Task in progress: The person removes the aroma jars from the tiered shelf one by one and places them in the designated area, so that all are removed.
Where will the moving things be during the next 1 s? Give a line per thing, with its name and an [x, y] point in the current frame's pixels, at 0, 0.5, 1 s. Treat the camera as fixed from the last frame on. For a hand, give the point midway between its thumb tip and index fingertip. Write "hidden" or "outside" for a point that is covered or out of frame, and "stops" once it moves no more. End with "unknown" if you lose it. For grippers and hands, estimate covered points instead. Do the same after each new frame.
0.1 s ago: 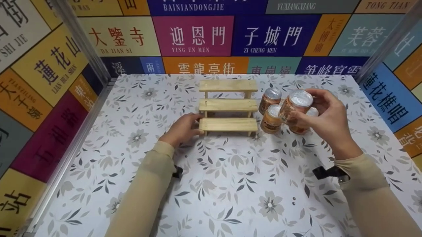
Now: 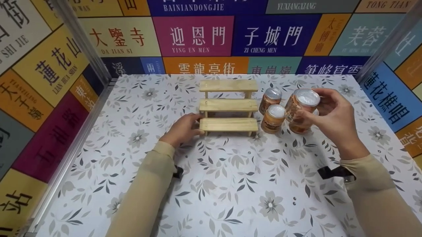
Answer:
orange aroma jar with a silver lid: [302, 105] [331, 103] [342, 107]
right hand: [310, 98] [339, 96] [350, 98]

